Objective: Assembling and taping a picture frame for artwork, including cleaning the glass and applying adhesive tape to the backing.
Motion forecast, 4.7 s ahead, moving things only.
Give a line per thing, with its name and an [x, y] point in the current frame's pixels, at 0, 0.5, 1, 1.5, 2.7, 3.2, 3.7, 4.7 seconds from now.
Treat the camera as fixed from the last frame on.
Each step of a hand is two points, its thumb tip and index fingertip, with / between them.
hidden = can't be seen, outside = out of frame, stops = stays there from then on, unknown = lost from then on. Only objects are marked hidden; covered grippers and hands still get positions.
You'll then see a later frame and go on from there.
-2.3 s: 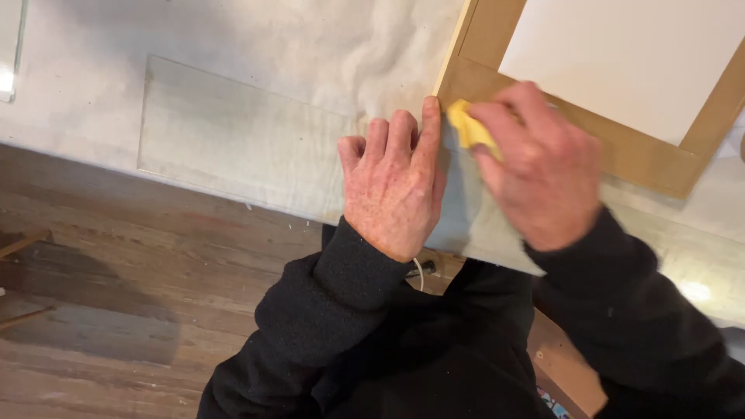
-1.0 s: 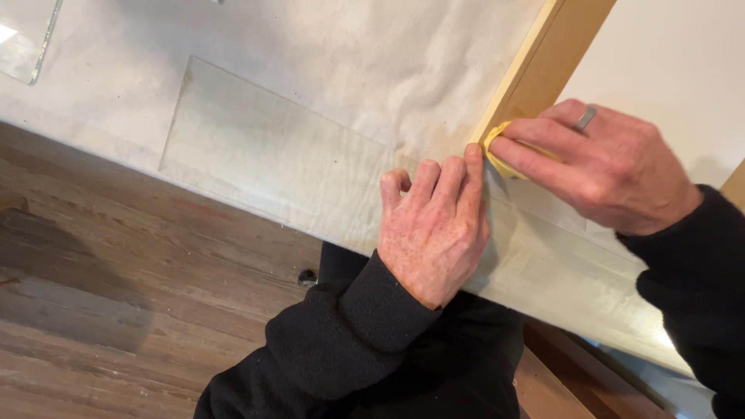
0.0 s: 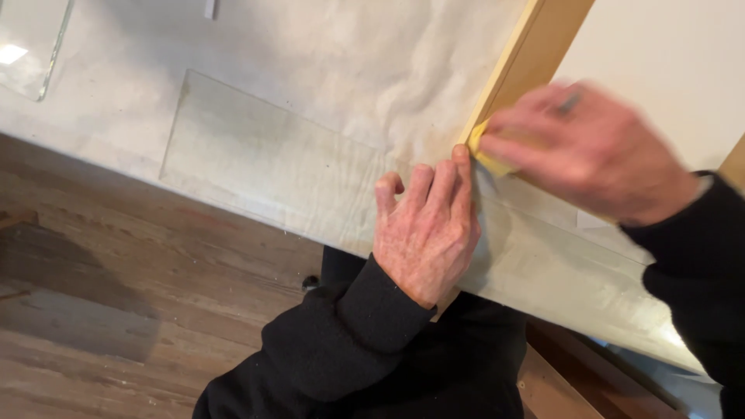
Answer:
yellow cloth: [487, 149] [538, 102] [669, 196] outside outside outside outside [729, 312]
left hand: [460, 204]/[459, 143] [465, 203]/[464, 149] [479, 203]/[492, 153] [498, 223]/[506, 172] [511, 234]/[515, 182] [500, 221]/[493, 174] [512, 228]/[508, 180] [513, 229]/[521, 177]
right hand: [522, 144]/[493, 128] [516, 159]/[491, 148] [671, 239]/[632, 223] outside outside outside outside [725, 329]/[743, 306]

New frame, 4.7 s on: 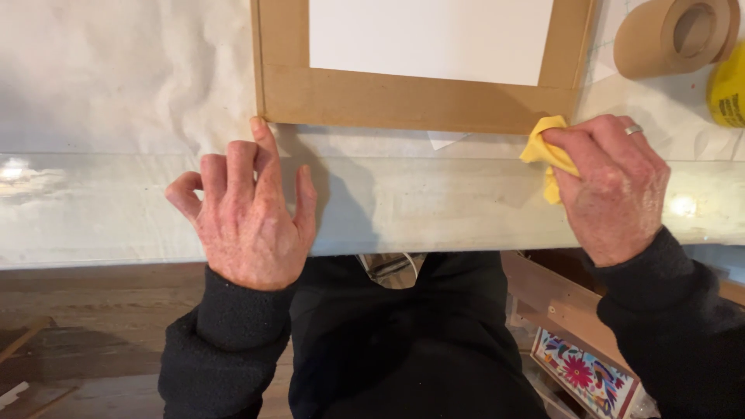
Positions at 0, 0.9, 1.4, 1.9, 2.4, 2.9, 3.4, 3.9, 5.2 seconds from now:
yellow cloth: [545, 149] [190, 167] [148, 136] [173, 110] [156, 77] [294, 120] [670, 105] hidden [738, 178]
wooden picture frame: [425, 47] [425, 47] [425, 47] [425, 47] [425, 47] [425, 47] [425, 47] outside outside
left hand: [302, 172]/[256, 123] [254, 186]/[218, 138] [240, 207]/[197, 170] [248, 211]/[206, 176] [253, 212]/[213, 175] [276, 221]/[241, 180] [385, 202]/[402, 164] [399, 156]/[404, 138] [387, 114]/[324, 74]
right hand: [554, 166]/[547, 137] [270, 156]/[229, 135] [247, 109]/[219, 105] [267, 93]/[240, 94] [250, 55]/[223, 52] [388, 93]/[329, 83] [654, 150]/[681, 87] outside unknown

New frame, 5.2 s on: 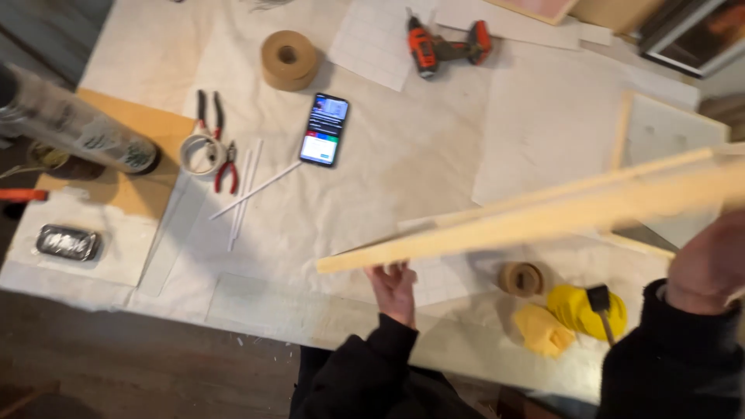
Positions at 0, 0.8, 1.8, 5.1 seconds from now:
wooden picture frame: [536, 212] [589, 259] [548, 238] [463, 215]
left hand: [408, 274]/[382, 250] [289, 290]/[308, 243] [263, 242]/[258, 214] unknown

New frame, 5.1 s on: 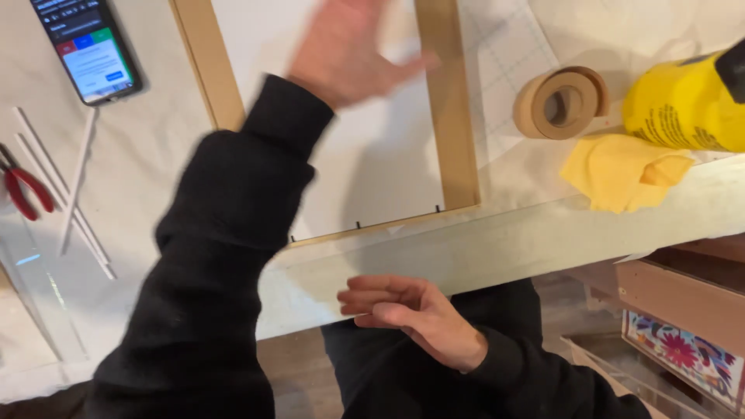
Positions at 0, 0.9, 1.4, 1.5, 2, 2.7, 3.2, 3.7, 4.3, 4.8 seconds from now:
brown paper tape roll: [560, 104] [493, 247] [368, 248] [366, 246] [360, 232] [367, 239] [376, 233] [371, 241] [370, 229] [461, 209]
right hand: [390, 298]/[362, 271] [473, 304]/[529, 254] [344, 320]/[334, 271] [341, 314]/[328, 266] [338, 276]/[328, 236] [336, 274]/[326, 240] [350, 271]/[336, 234] [341, 277]/[334, 241] [349, 267]/[338, 230] [441, 244]/[433, 211]

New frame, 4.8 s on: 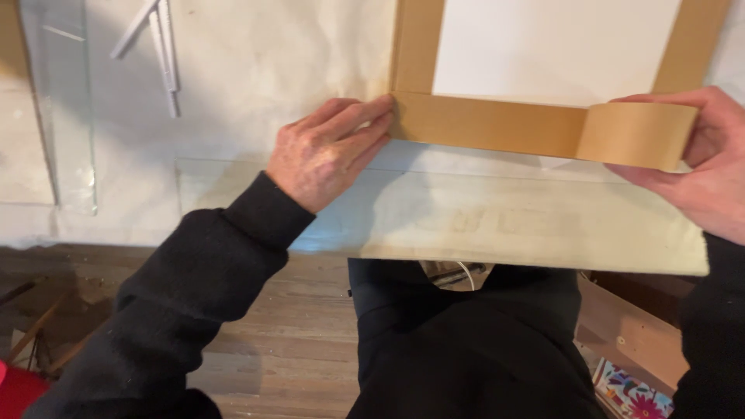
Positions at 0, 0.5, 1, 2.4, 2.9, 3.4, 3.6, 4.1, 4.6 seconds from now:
brown paper tape roll: [637, 135] [718, 144] outside outside outside [737, 146] [728, 138] outside outside
left hand: [378, 138]/[386, 119] [383, 134]/[394, 116] [387, 133]/[394, 119] [379, 136]/[391, 118] [379, 128]/[387, 114] [374, 127]/[382, 111] [369, 127]/[374, 111] [459, 105]/[479, 84] [599, 135]/[618, 89]

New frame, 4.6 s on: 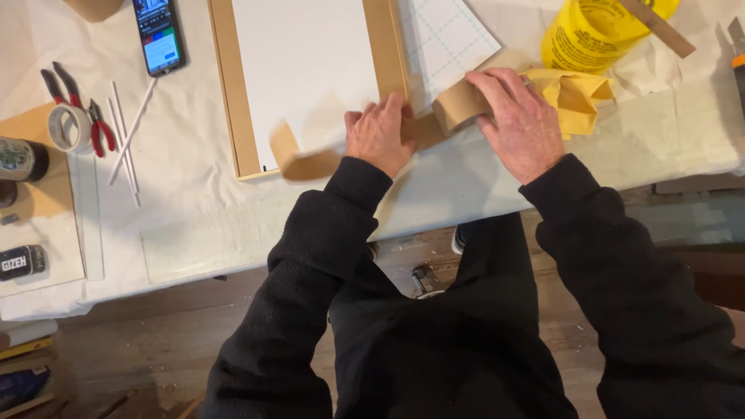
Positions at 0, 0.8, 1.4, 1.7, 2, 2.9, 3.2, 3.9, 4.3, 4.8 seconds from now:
left hand: [412, 146]/[405, 114] [464, 208]/[463, 195] [473, 180]/[457, 160] [475, 158]/[473, 147] [471, 153]/[469, 141] [474, 151]/[461, 138] [478, 146]/[473, 144] [482, 164]/[477, 163] [489, 161]/[478, 154] [431, 164]/[425, 160]
right hand: [478, 123]/[471, 79] [500, 95]/[481, 66] [488, 178]/[487, 158] [493, 156]/[489, 148] [502, 152]/[496, 141] [503, 140]/[506, 128] [500, 143]/[504, 135] [524, 148]/[521, 142] [498, 158]/[497, 146] [517, 157]/[515, 147]

